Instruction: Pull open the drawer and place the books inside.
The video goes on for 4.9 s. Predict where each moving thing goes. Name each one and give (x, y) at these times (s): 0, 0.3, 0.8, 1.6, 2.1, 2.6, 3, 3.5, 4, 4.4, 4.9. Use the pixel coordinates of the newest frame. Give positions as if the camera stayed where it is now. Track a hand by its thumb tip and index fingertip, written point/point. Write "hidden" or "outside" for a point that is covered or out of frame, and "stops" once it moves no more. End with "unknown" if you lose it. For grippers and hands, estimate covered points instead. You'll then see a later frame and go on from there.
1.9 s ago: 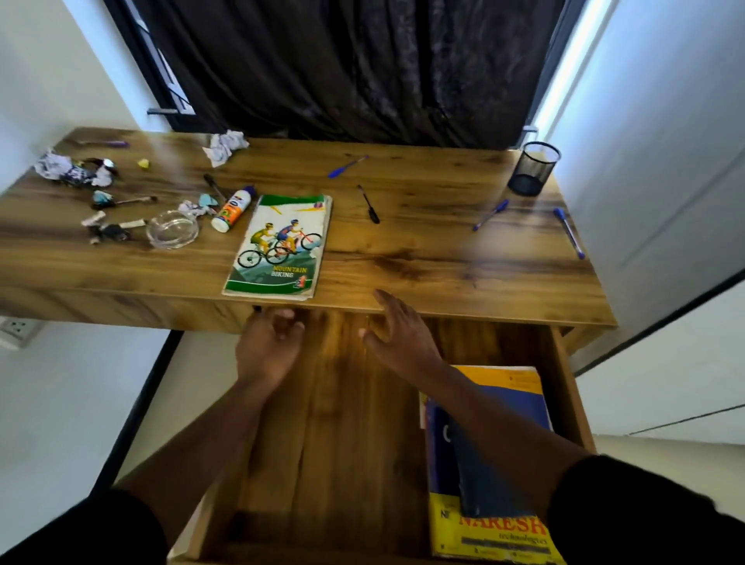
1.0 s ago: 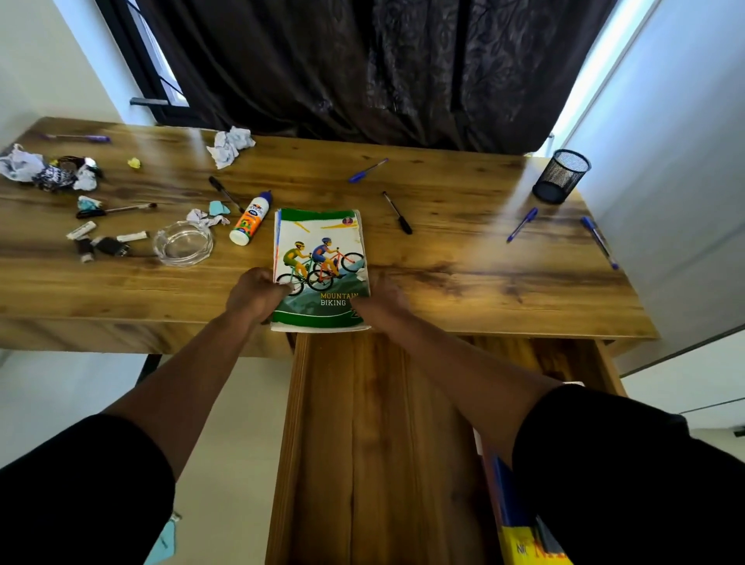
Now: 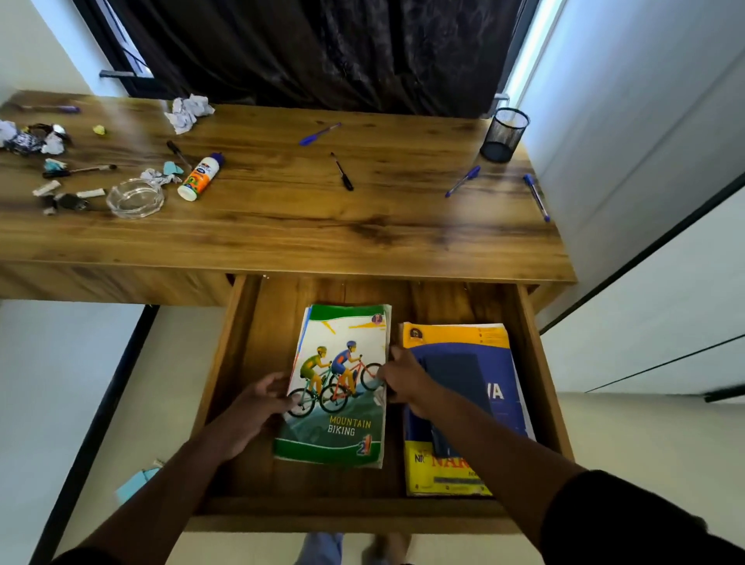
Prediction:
green mountain biking notebook stack: (335, 384) (339, 399) (343, 402) (353, 395) (353, 395) (353, 395) (353, 395) (353, 395) hidden hidden hidden
wooden drawer: (378, 402) (378, 402) (378, 402) (374, 388) (375, 388) (380, 364) (381, 340) (374, 326) (373, 318) (375, 303) (380, 303)
left hand: (306, 401)/(296, 382) (302, 412)/(291, 402) (308, 414)/(300, 398) (385, 555)/(383, 484) (373, 535)/(376, 475) (382, 455)/(376, 360) (380, 381)/(370, 290) (374, 331)/(371, 254) (369, 304)/(370, 255) (372, 268)/(374, 265) (345, 295)/(358, 288)
right hand: (377, 376)/(372, 356) (368, 390)/(373, 377) (353, 419)/(378, 370) (389, 550)/(373, 496) (393, 536)/(375, 481) (393, 460)/(387, 376) (387, 382)/(402, 300) (390, 332)/(404, 256) (395, 314)/(401, 265) (392, 295)/(397, 266) (409, 278)/(406, 274)

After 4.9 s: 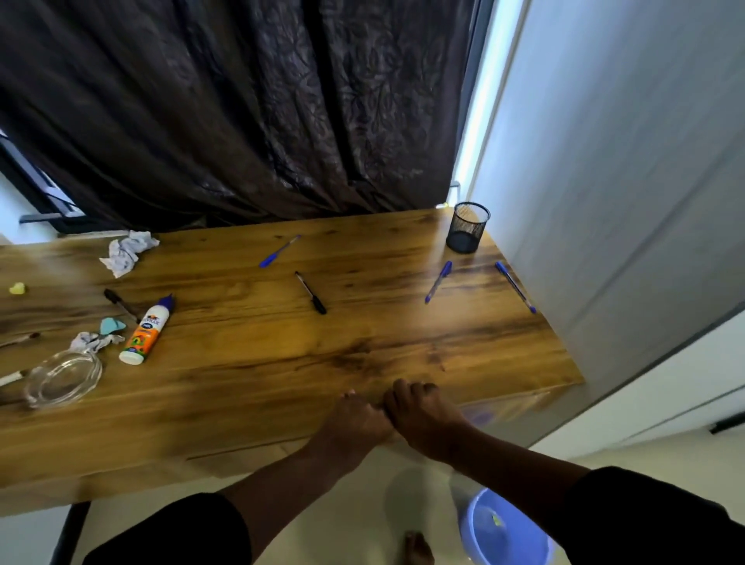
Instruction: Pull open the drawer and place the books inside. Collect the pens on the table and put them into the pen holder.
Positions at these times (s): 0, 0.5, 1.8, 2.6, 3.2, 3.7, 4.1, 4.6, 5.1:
blue-capped ballpoint pen: (438, 282) (438, 282) (442, 271) (382, 295) (370, 311) (361, 314) (345, 307) (290, 326) (245, 330)
blue-capped ballpoint pen: (514, 287) (514, 287) (514, 287) (514, 287) (490, 273) (469, 262) (358, 293) (294, 322) hidden
black-capped ballpoint pen: (310, 292) (310, 292) (310, 292) (310, 292) (310, 292) (310, 292) (310, 292) (310, 292) (267, 284)
left hand: (340, 455)/(355, 446) (387, 438)/(371, 437) (340, 301)/(347, 300) (367, 267)/(383, 286) (368, 276)/(385, 288) (354, 277)/(371, 289) (325, 272)/(351, 280) (263, 296)/(289, 302) (211, 300)/(246, 304)
right hand: (410, 415)/(405, 409) (394, 425)/(398, 408) (421, 283)/(428, 284) (388, 290)/(388, 292) (495, 266)/(493, 262) (471, 261)/(473, 261) (346, 278)/(350, 276) (317, 295)/(317, 285) (280, 283)/(275, 277)

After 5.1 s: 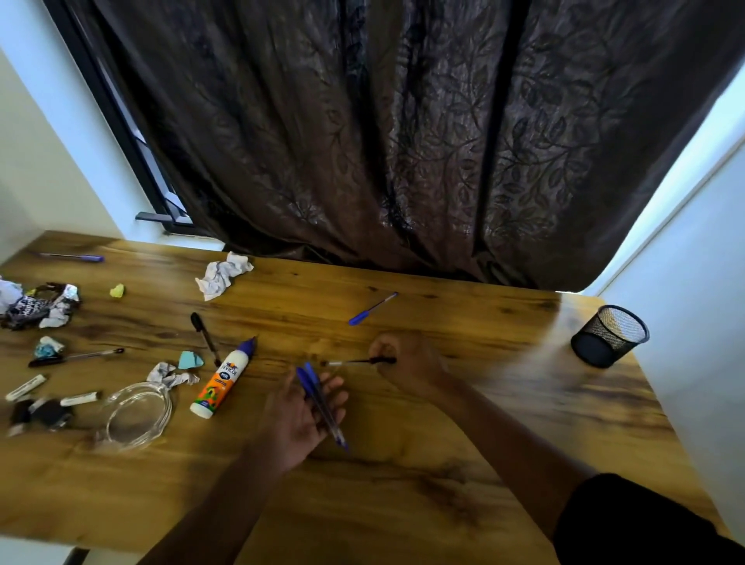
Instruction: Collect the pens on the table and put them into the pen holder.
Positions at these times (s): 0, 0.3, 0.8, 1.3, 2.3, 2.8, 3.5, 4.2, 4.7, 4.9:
black-capped ballpoint pen: (360, 361) (329, 410) (297, 409) (275, 391) (143, 407) (113, 411) hidden hidden hidden hidden
blue-capped ballpoint pen: (372, 309) (372, 309) (373, 308) (327, 308) hidden hidden hidden hidden hidden hidden
black-capped ballpoint pen: (205, 338) (205, 338) (205, 338) (205, 338) (205, 336) (130, 321) hidden hidden hidden hidden
black-capped ballpoint pen: (76, 356) (76, 356) (76, 356) (76, 356) (76, 356) (76, 356) (76, 356) (67, 361) (62, 363) (48, 345)
left hand: (298, 369)/(332, 378) (310, 360)/(346, 383) (280, 356)/(322, 372) (256, 345)/(292, 353) (126, 375)/(149, 369) (73, 386)/(120, 374) (18, 403)/(63, 390) outside outside outside
right hand: (376, 366)/(372, 358) (333, 384)/(335, 377) (378, 325)/(360, 310) (323, 309)/(325, 301) (188, 330)/(203, 323) (124, 333)/(137, 333) (43, 383)/(65, 379) (82, 343)/(74, 329) (64, 361)/(69, 352) (48, 343)/(59, 339)

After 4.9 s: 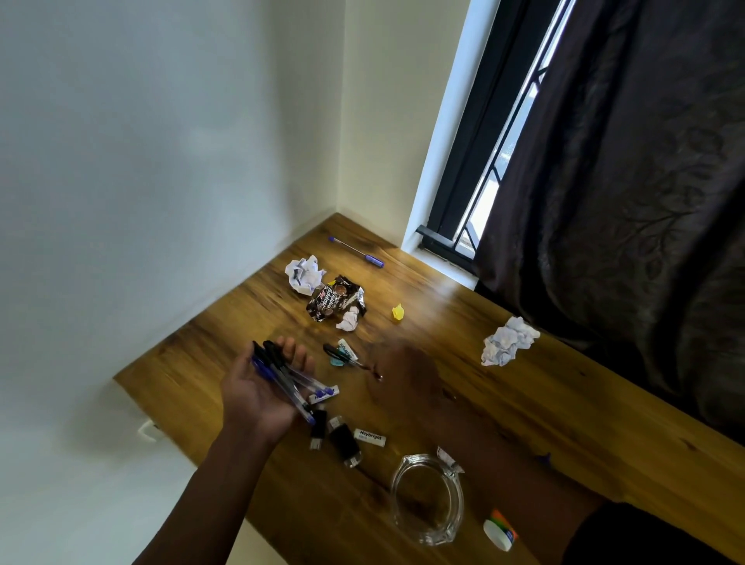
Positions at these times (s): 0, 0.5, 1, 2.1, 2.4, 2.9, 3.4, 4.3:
black-capped ballpoint pen: (354, 362) (309, 345) hidden hidden hidden hidden hidden hidden
blue-capped ballpoint pen: (356, 252) (356, 252) (355, 249) (437, 317) (498, 394) hidden hidden hidden
left hand: (258, 340)/(290, 338) (288, 316)/(314, 325) (289, 323)/(299, 320) (399, 285)/(434, 309) (511, 331)/(542, 357) (699, 467)/(702, 486) outside outside
right hand: (363, 366)/(367, 362) (303, 356)/(310, 354) (375, 266)/(369, 266) (449, 248)/(444, 256) (506, 334)/(508, 334) (695, 483)/(697, 452) outside outside

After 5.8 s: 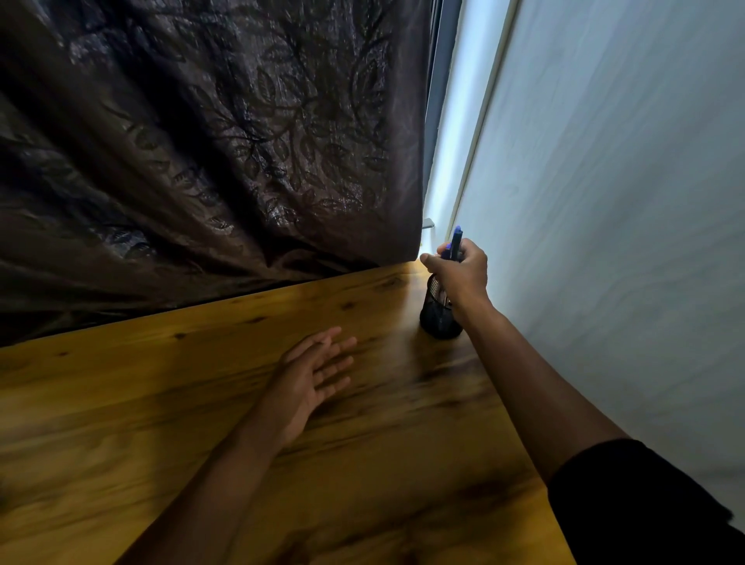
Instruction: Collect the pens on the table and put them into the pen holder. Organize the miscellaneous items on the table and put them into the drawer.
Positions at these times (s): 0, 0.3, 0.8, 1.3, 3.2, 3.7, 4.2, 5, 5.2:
left hand: (327, 341)/(340, 331) (326, 343)/(336, 331) (318, 350)/(329, 337) (271, 406)/(269, 385) unknown
right hand: (424, 255)/(440, 252) (427, 258)/(446, 246) (453, 244)/(461, 232) (307, 317)/(308, 288) outside/(25, 486) outside outside outside outside

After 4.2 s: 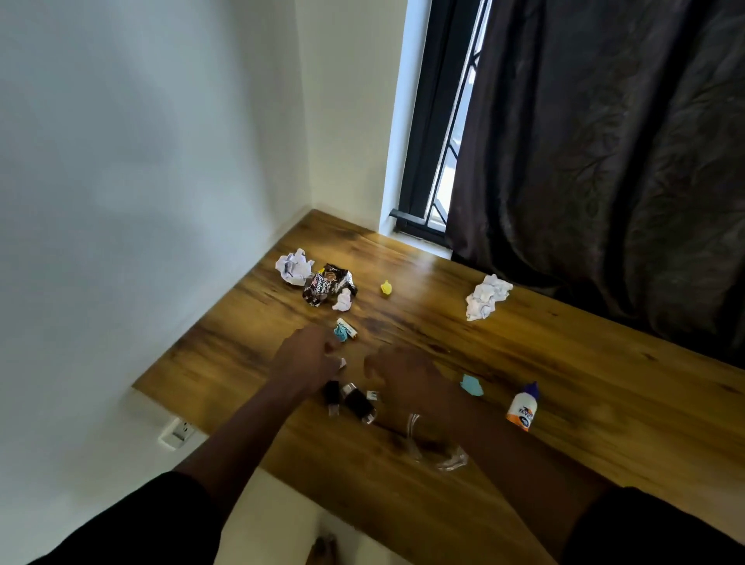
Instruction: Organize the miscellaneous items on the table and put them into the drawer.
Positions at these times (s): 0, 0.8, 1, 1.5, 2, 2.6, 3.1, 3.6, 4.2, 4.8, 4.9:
small white eraser: (339, 365) (336, 337) (317, 333) (292, 342) (294, 342) (333, 331) (353, 352) (369, 394) (392, 485) (442, 430) (443, 432)
small white eraser: (372, 395) (346, 330) (323, 335) (301, 341) (303, 343) hidden hidden hidden hidden hidden hidden
small white eraser: (347, 327) (347, 327) (347, 327) (347, 327) (354, 325) (333, 314) (361, 350) hidden hidden hidden hidden
left hand: (344, 359)/(339, 345) (335, 326)/(345, 325) (323, 315)/(348, 321) (295, 318)/(312, 320) (300, 318)/(316, 322) (343, 305)/(354, 306) (368, 329)/(382, 330) (385, 359)/(380, 375) (401, 438)/(417, 455) (456, 409)/(455, 418) (462, 407)/(462, 419)
right hand: (383, 390)/(370, 376) (343, 333)/(348, 327) (318, 333)/(320, 330) (355, 335)/(340, 308) (360, 333)/(346, 303) (332, 328)/(324, 295) (363, 352)/(354, 332) (428, 365)/(415, 352) (429, 478)/(418, 470) (448, 423)/(451, 419) (451, 423)/(449, 411)

